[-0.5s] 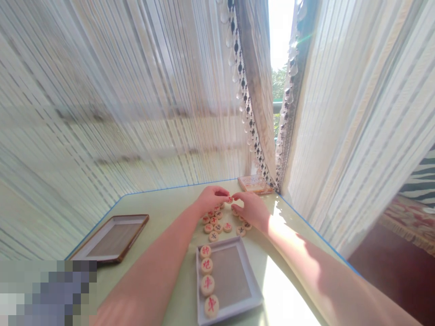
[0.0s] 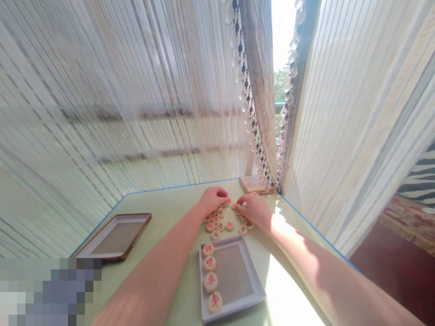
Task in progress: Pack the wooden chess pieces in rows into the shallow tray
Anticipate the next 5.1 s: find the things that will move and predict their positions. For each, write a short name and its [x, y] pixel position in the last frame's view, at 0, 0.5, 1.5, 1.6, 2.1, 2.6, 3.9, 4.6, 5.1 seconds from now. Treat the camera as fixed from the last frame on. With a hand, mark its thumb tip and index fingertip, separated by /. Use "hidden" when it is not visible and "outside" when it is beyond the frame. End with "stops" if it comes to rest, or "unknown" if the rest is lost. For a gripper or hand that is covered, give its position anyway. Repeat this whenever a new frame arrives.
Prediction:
round wooden chess piece with red horse character: [228, 201] [229, 204] [234, 205] [235, 205] [234, 205] [234, 201] [234, 202] [232, 204] [215, 227]
left hand: [229, 201]/[228, 198] [227, 202]/[229, 202] [232, 206]/[234, 205] [233, 207]/[234, 206] [234, 208]/[234, 204] [233, 205]/[232, 201] [234, 205]/[235, 202] [231, 207]/[230, 208] [215, 233]/[215, 230]
right hand: [236, 205]/[238, 206] [237, 206]/[236, 203] [235, 206]/[237, 204] [236, 206]/[236, 204] [236, 206]/[236, 205] [238, 206]/[236, 199] [237, 205]/[235, 203] [234, 208]/[231, 206] [220, 234]/[216, 229]

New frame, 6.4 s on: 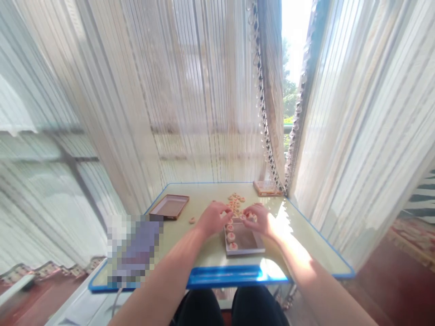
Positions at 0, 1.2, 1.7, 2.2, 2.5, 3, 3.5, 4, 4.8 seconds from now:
round wooden chess piece with red horse character: [243, 217] hidden hidden hidden hidden hidden [236, 207] [237, 209] [239, 211]
left hand: [231, 213]/[232, 215] [216, 211]/[222, 207] [225, 209]/[227, 206] [226, 207]/[229, 206] [226, 205]/[228, 209] [223, 208]/[225, 206] [235, 211]/[237, 205] [238, 214]/[240, 208] [241, 217]/[243, 211]
right hand: [245, 219]/[244, 217] [252, 205]/[253, 205] [250, 207]/[251, 208] [253, 206]/[251, 209] [252, 206]/[250, 209] [247, 207]/[246, 210] [240, 208]/[237, 208] [241, 208]/[239, 210] [244, 214]/[240, 208]

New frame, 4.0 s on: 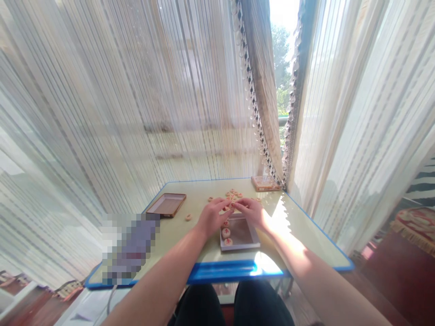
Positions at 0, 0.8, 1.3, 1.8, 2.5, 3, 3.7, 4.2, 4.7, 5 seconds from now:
round wooden chess piece with red horse character: [230, 206] [232, 207] [238, 218] [235, 238] [227, 238] stops
left hand: [231, 211]/[234, 204] [234, 213]/[237, 207] [229, 219]/[230, 209] [223, 217]/[222, 213] [223, 217]/[223, 213] [223, 217]/[223, 218] stops
right hand: [235, 204]/[233, 206] [236, 210]/[233, 204] [240, 223]/[236, 217] [238, 241]/[235, 236] [230, 242]/[229, 239] [229, 245]/[225, 239] [228, 233]/[226, 233] [237, 234]/[235, 239] [237, 240]/[234, 247] [235, 234]/[232, 239]

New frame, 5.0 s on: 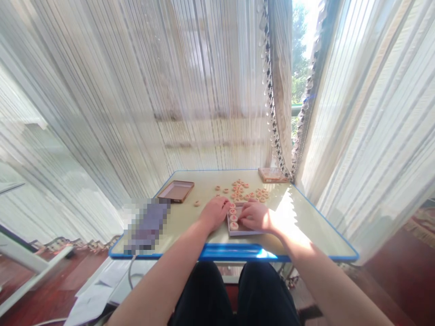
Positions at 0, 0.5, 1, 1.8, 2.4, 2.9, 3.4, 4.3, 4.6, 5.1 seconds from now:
right hand: [242, 220]/[238, 225] [242, 214]/[238, 217] [241, 214]/[235, 214] [240, 215]/[234, 209] [237, 211]/[231, 212] [235, 210]/[231, 210] [234, 212]/[230, 214] [241, 220]/[241, 219] [234, 215]/[233, 212] [235, 221]/[232, 214]

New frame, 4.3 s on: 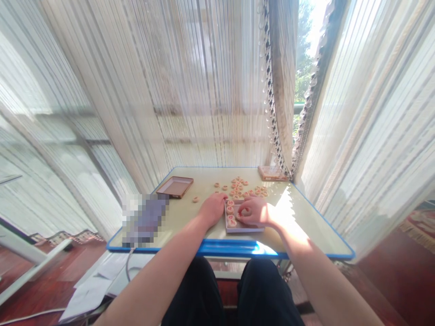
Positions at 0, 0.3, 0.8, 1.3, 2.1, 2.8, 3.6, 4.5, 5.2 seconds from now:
left hand: [223, 200]/[228, 200] [224, 200]/[229, 201] [224, 201]/[229, 201] [225, 202]/[229, 202] [222, 204]/[229, 203] [221, 205]/[228, 203] [219, 206]/[228, 203] [222, 182]/[228, 179] [238, 174]/[240, 175]
right hand: [239, 217]/[239, 216] [232, 211]/[231, 208] [233, 217]/[230, 211] [234, 219]/[229, 213] [235, 218]/[232, 217] [235, 218]/[233, 216] [235, 219]/[234, 217] [252, 193]/[247, 184] [254, 181]/[251, 178]

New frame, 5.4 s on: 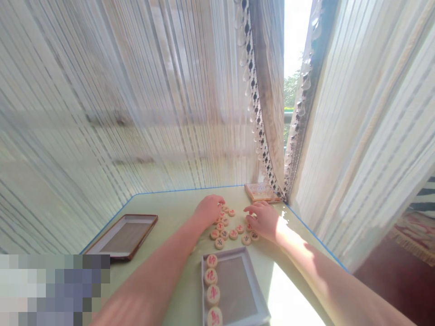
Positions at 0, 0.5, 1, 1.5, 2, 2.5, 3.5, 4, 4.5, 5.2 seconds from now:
round wooden chess piece with red character: hidden hidden hidden hidden hidden [214, 231] [233, 214] [231, 220] [231, 223] [229, 251]
left hand: [220, 205]/[225, 205] [219, 207]/[229, 206] [210, 208]/[221, 199] [213, 210]/[217, 211] [214, 237]/[211, 232] [214, 238]/[210, 231] [236, 217]/[233, 216] [231, 226]/[228, 227] [231, 230]/[225, 231] [219, 220]/[217, 224]
right hand: [250, 215]/[244, 212] [253, 216]/[247, 214] [250, 221]/[246, 215] [243, 223]/[238, 219] [244, 220]/[241, 216] [243, 220]/[239, 218] [239, 216]/[236, 210] [234, 227]/[230, 218] [233, 228]/[231, 223] [232, 262]/[229, 255]

